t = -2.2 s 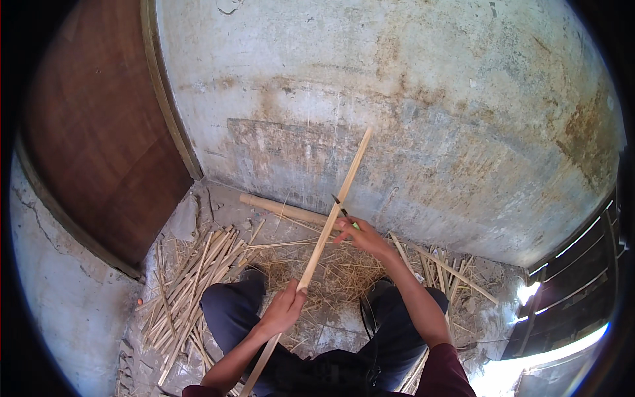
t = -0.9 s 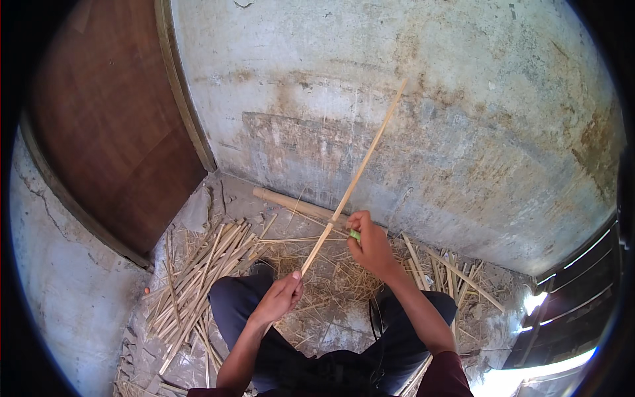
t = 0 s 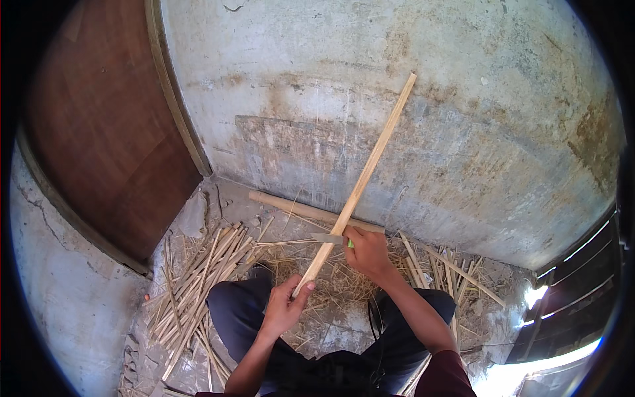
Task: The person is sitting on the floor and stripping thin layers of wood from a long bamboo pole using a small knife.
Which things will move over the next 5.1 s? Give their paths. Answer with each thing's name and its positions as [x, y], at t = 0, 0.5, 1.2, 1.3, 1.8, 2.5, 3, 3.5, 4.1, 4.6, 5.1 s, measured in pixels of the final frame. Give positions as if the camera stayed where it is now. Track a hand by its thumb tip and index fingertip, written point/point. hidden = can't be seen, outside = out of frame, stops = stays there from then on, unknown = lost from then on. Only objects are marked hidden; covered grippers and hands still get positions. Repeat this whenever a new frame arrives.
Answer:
small knife with green handle: [340, 240] [357, 225] [347, 243] [347, 243] [346, 240] [344, 236] [340, 235] [347, 229] [344, 228] [349, 220] [344, 224]
right hand: [349, 242]/[348, 236] [364, 229]/[363, 229] [355, 239]/[352, 236] [356, 239]/[352, 236] [351, 237]/[352, 234] [351, 234]/[349, 231] [347, 234]/[348, 229] [355, 226]/[358, 225] [352, 227]/[352, 221] [355, 218]/[359, 216] [353, 226]/[353, 224]

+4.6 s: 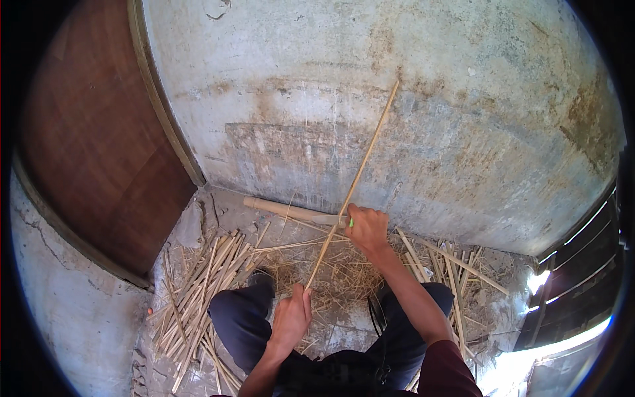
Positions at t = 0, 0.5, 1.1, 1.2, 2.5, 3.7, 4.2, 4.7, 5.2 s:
long flat bamboo strip: [350, 195] [344, 202] [356, 201] [356, 201] [354, 201] [355, 240] [343, 274] [316, 267] [344, 243]
small knife with green handle: [343, 221] [339, 225] [349, 227] [349, 227] [347, 226] [407, 184] [415, 188] [432, 235] [409, 184]
left hand: [308, 293]/[302, 297] [307, 293]/[300, 296] [312, 296]/[306, 301] [313, 296]/[306, 300] [317, 297]/[309, 301] [295, 332]/[288, 329] [279, 356]/[276, 352] [263, 347]/[264, 359] [284, 322]/[285, 340]
right hand: [350, 218]/[354, 216] [348, 227]/[348, 224] [354, 223]/[354, 221] [355, 223]/[354, 220] [353, 223]/[355, 220] [410, 188]/[409, 186] [421, 195]/[424, 194] [425, 244]/[429, 250] [403, 177]/[386, 181]

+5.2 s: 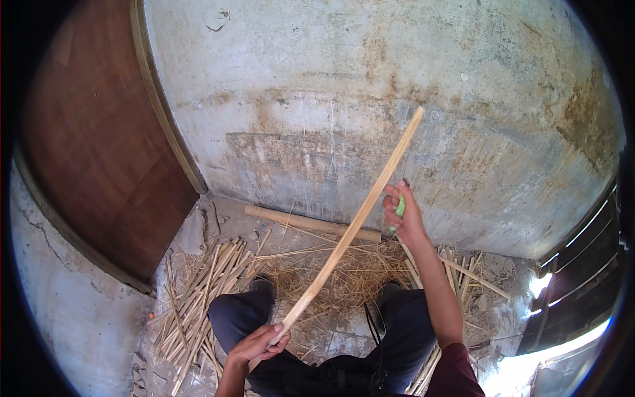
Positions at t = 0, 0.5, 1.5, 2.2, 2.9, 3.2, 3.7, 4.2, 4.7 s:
long flat bamboo strip: [340, 248] [340, 251] [296, 239] [287, 238] [276, 244] [281, 240] [302, 229] [305, 238] [296, 241]
small knife with green handle: [403, 191] [395, 200] [308, 229] [303, 247] [295, 247] [292, 253] [319, 238] [320, 245] [306, 254]
left hand: [281, 325]/[282, 343] [300, 310]/[305, 321] [292, 258]/[306, 255] [282, 264]/[299, 261] [275, 275]/[289, 268] [285, 273]/[293, 265] [298, 253]/[306, 251] [302, 257]/[310, 258] [294, 264]/[300, 272]
right hand: [397, 184]/[381, 187] [370, 205]/[368, 201] [314, 239]/[315, 230] [308, 258]/[308, 245] [303, 260]/[302, 246] [304, 265]/[300, 249] [324, 247]/[319, 235] [324, 247]/[323, 246] [310, 253]/[309, 251]

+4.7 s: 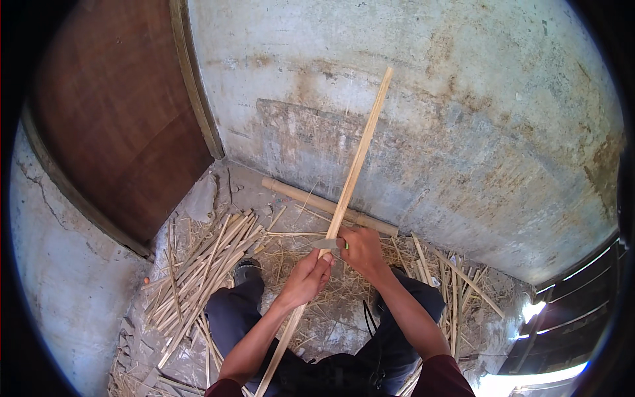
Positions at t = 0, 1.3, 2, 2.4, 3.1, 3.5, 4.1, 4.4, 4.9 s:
long flat bamboo strip: [333, 230] [346, 239] [336, 263] [326, 288] [278, 259] [313, 228] [317, 228] stops
small knife with green handle: [337, 243] [381, 195] [394, 187] [398, 197] [391, 234] [383, 189] [325, 233] [319, 241] [321, 244]
left hand: [328, 254]/[332, 264] [327, 276]/[325, 287] [306, 318]/[302, 325] [299, 336]/[294, 345] [264, 302]/[264, 313] [309, 240]/[306, 254] [317, 252]/[317, 259] [318, 255]/[322, 255] [315, 256]/[316, 255]
right hand: [341, 243]/[341, 240] [380, 204]/[380, 203] [400, 194]/[398, 189] [401, 204]/[401, 204] [386, 235]/[386, 239] [380, 193]/[387, 186] [331, 243]/[333, 232] [327, 251]/[326, 240] [326, 252]/[326, 246]

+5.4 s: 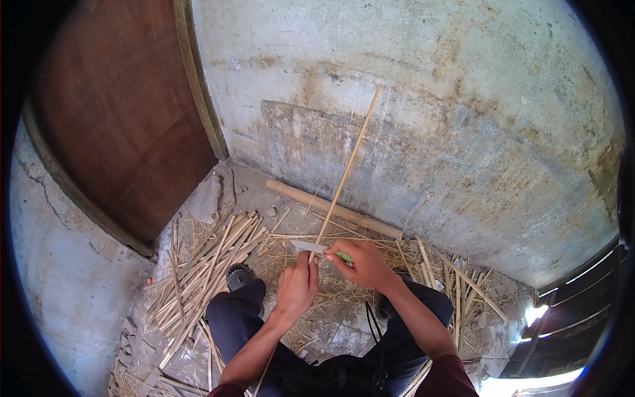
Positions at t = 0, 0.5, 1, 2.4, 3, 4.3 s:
small knife with green handle: [325, 251] [324, 250] [329, 245] [320, 252] [320, 252] [333, 236]
left hand: [315, 263]/[312, 257] [310, 264]/[307, 256] [312, 263]/[307, 262] [309, 265]/[310, 266] [309, 268]/[303, 268] [310, 276]/[301, 278]
right hand: [330, 258]/[332, 254] [328, 258]/[333, 254] [330, 252]/[333, 249] [327, 261]/[326, 254] [323, 260]/[325, 257] [337, 241]/[339, 239]

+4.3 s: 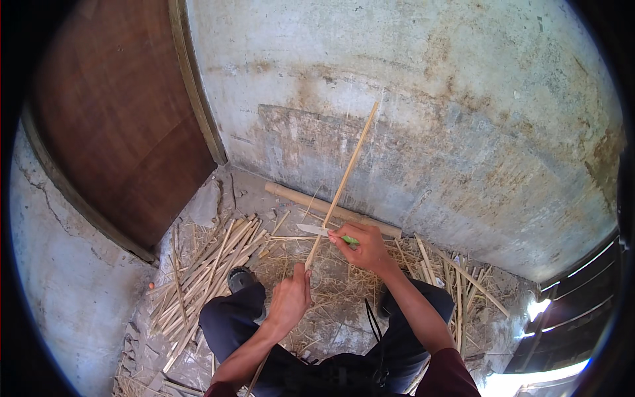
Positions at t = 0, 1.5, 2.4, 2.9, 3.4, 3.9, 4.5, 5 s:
long flat bamboo strip: [316, 246] [305, 290] [298, 266] [302, 256] [306, 247] [310, 248] [308, 250] [306, 253]
small knife with green handle: [330, 234] [420, 203] [377, 208] [317, 247] [312, 255] [325, 239] stops
left hand: [309, 274]/[300, 276] [276, 343]/[267, 343] [285, 299]/[286, 305] [295, 280]/[299, 291] [298, 272]/[303, 282] [301, 281]/[302, 286] [299, 285]/[297, 289] [295, 288]/[291, 292]
right hand: [334, 239]/[336, 237] [404, 200]/[406, 200] [371, 201]/[372, 199] [322, 255]/[322, 251] [317, 261]/[317, 256] [327, 246]/[329, 243] stops

